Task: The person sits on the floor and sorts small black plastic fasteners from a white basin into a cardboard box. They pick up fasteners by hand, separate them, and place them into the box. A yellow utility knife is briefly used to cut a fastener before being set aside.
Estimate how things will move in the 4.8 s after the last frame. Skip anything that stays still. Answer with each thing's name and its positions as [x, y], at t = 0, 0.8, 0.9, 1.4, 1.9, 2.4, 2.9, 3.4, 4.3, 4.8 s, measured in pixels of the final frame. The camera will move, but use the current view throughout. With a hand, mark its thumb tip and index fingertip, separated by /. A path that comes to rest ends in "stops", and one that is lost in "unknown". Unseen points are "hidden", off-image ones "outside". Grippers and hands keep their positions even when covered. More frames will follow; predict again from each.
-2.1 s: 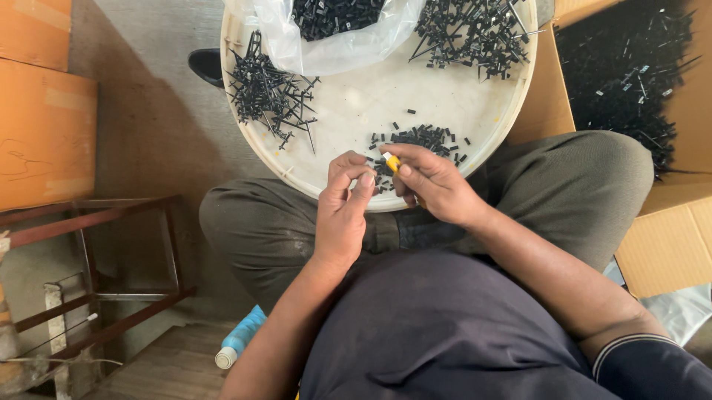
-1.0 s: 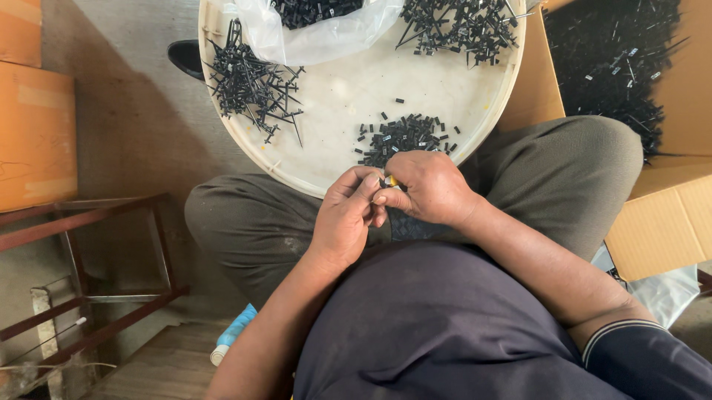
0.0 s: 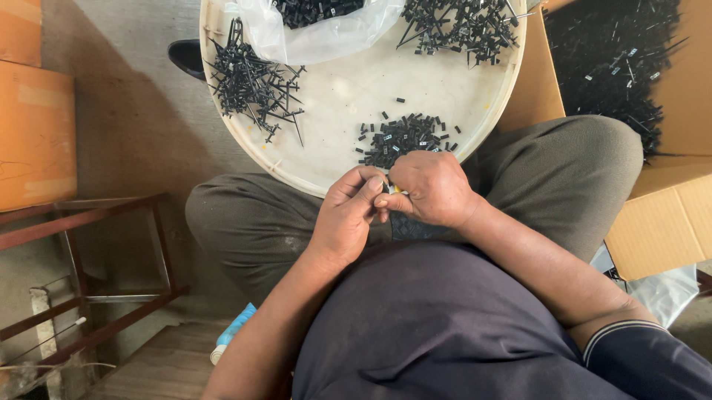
yellow utility knife: [396, 189] [408, 154] [422, 149] [376, 179] [299, 167] stops
small bunch of black plastic fastener stems: hidden hidden hidden hidden hidden hidden [325, 173] [407, 147] [379, 131] [386, 132]
left hand: [376, 180]/[383, 183] [363, 163]/[366, 156] [353, 150]/[356, 142] [246, 118]/[253, 116] [258, 132]/[254, 131] [291, 149]/[289, 147] [346, 169]/[330, 151] [400, 156]/[397, 146] [379, 133]/[376, 131] [379, 128]/[377, 135]
right hand: [375, 205]/[405, 186] [392, 165]/[402, 158] [409, 159]/[418, 149] [370, 162]/[362, 148] [354, 147]/[348, 127] [422, 60]/[441, 38] [460, 51]/[470, 49] [421, 143]/[421, 148] [433, 122]/[428, 121] [398, 147]/[404, 142]

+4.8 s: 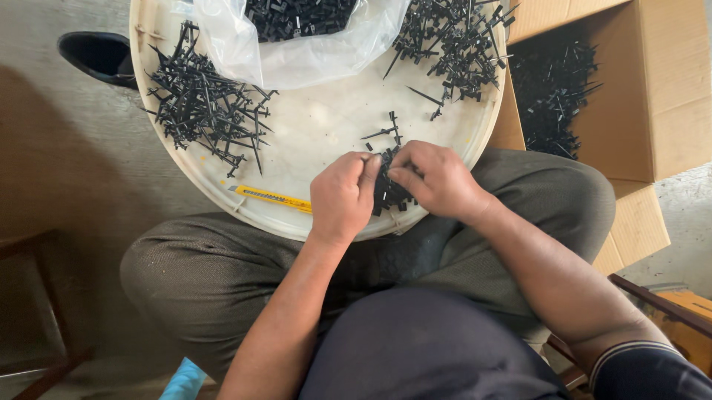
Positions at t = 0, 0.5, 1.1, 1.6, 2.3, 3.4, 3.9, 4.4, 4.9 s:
small bunch of black plastic fastener stems: [382, 159] [351, 158] [393, 167] [386, 159] [336, 150] [394, 159] stops
black plastic fastener sprig: [387, 130] [387, 130] [387, 130] [387, 130] [387, 130] [396, 157] [397, 159] [391, 160] [391, 157]
left hand: [379, 157]/[374, 164] [364, 149]/[363, 159] [399, 172]/[385, 175] [387, 159]/[376, 163] [317, 135]/[331, 142] [393, 166]/[389, 159] [395, 168]/[389, 164] [389, 165]/[385, 162] [388, 163]/[382, 159]
right hand: [394, 174]/[399, 169] [414, 158]/[409, 150] [400, 159]/[402, 166] [398, 162]/[392, 175] [434, 143]/[427, 142] [401, 157]/[404, 162] [402, 150]/[408, 158] [414, 139]/[414, 153] [400, 158]/[395, 170]

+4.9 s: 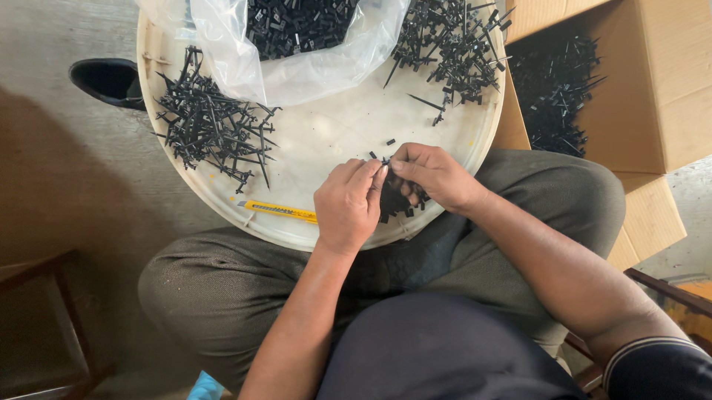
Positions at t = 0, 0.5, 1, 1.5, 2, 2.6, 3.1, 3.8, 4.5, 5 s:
small bunch of black plastic fastener stems: [385, 163] [352, 169] [354, 168] [385, 169] [360, 172] [335, 171] [359, 170] [383, 176] [385, 182] [382, 191]
black plastic fastener sprig: [429, 104] [429, 104] [429, 104] [429, 104] [429, 104] [429, 104] [380, 156] [390, 163] [391, 165] [382, 164]
left hand: [384, 169]/[378, 165] [366, 161]/[365, 182] [369, 159]/[364, 171] [388, 172]/[375, 181] [371, 161]/[358, 185] [317, 153]/[325, 147] [380, 167]/[371, 155] [385, 170]/[379, 165] stops
right hand: [397, 162]/[392, 174] [391, 179]/[398, 175] [401, 167]/[392, 155] [403, 145]/[403, 159] [387, 183]/[391, 177] [441, 129]/[447, 110] [403, 176]/[394, 166] [400, 170]/[394, 153] [401, 161]/[404, 161] [406, 150]/[407, 160]

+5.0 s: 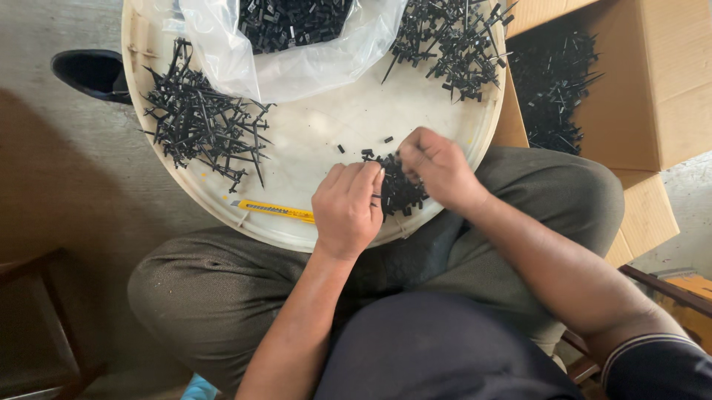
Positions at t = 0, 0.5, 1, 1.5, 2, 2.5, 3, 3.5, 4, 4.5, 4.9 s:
small bunch of black plastic fastener stems: [377, 189] [356, 170] [378, 186] [361, 173] [340, 168] [357, 167] [379, 188] [379, 171] [371, 175] [331, 168] [334, 177]
left hand: [379, 172]/[377, 166] [361, 161]/[359, 157] [379, 172]/[380, 162] [368, 161]/[366, 159] [353, 154]/[361, 166] [368, 158]/[368, 157] [381, 173]/[384, 165] [383, 174]/[386, 164] [375, 166]/[372, 170] [318, 151]/[324, 150] [330, 151]/[341, 154]
right hand: [401, 147]/[402, 157] [412, 154]/[402, 157] [391, 170]/[396, 153] [392, 168]/[391, 163] [401, 170]/[399, 159] [402, 159]/[395, 143] [407, 139]/[407, 149] [406, 141]/[399, 146] [389, 178]/[392, 174] [421, 180]/[417, 169] [463, 98]/[468, 89]

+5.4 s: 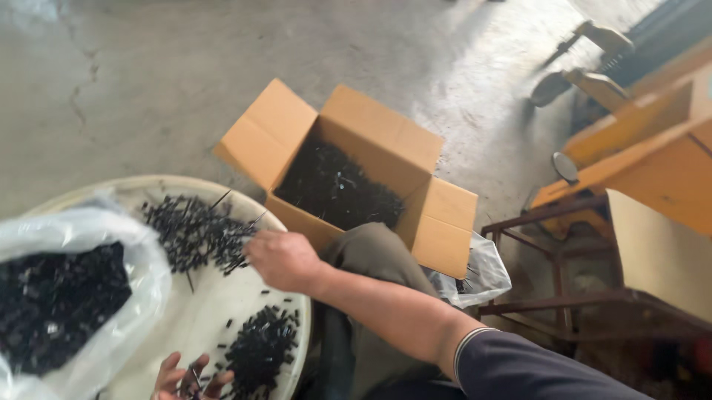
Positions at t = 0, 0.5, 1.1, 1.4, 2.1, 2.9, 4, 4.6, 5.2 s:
small bunch of black plastic fastener stems: [191, 384] [196, 392] [199, 383] [199, 390] [205, 389] [210, 388] [227, 391] [202, 392] [202, 392]
left hand: [184, 355]/[205, 342] [179, 380]/[173, 374] [213, 362]/[206, 351] [209, 367]/[203, 354] [210, 367]/[204, 356] [219, 372]/[215, 367] [227, 376]/[220, 376] [205, 372]/[216, 371] [207, 372]/[213, 373]
right hand: [258, 257]/[256, 253] [263, 246]/[257, 239] [254, 271]/[253, 262] [259, 269]/[259, 261] [265, 243]/[259, 236] [224, 348]/[215, 337] [239, 319]/[243, 323] [235, 356]/[237, 348] [236, 348]/[230, 338]

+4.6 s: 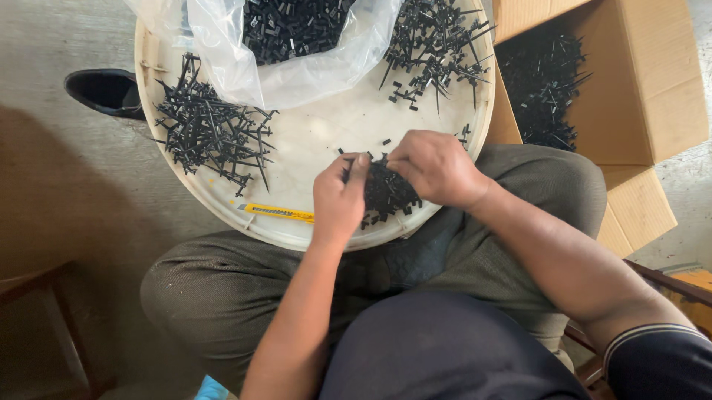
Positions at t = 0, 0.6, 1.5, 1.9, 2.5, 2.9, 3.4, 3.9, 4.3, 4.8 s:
small bunch of black plastic fastener stems: [350, 170] [357, 170] [368, 181] [345, 169] [338, 163] [339, 169] [351, 174] [333, 173] [302, 177] [377, 178]
black plastic fastener sprig: [464, 136] [464, 136] [464, 136] [464, 136] [464, 136] [464, 136] [464, 136] [464, 136] [437, 141] [385, 164]
left hand: [364, 156]/[368, 163] [373, 157]/[370, 163] [379, 164]/[371, 169] [361, 156]/[361, 175] [339, 148]/[349, 159] [322, 146]/[337, 151] [371, 163]/[375, 162] [333, 150]/[341, 153] [296, 147]/[295, 142] [387, 178]/[379, 166]
right hand: [392, 163]/[398, 158] [398, 157]/[395, 145] [388, 172]/[391, 168] [388, 179]/[392, 172] [395, 176]/[390, 167] [401, 159]/[393, 159] [399, 161]/[393, 158] [409, 184]/[408, 171] [443, 142]/[443, 127] [397, 165]/[403, 160]

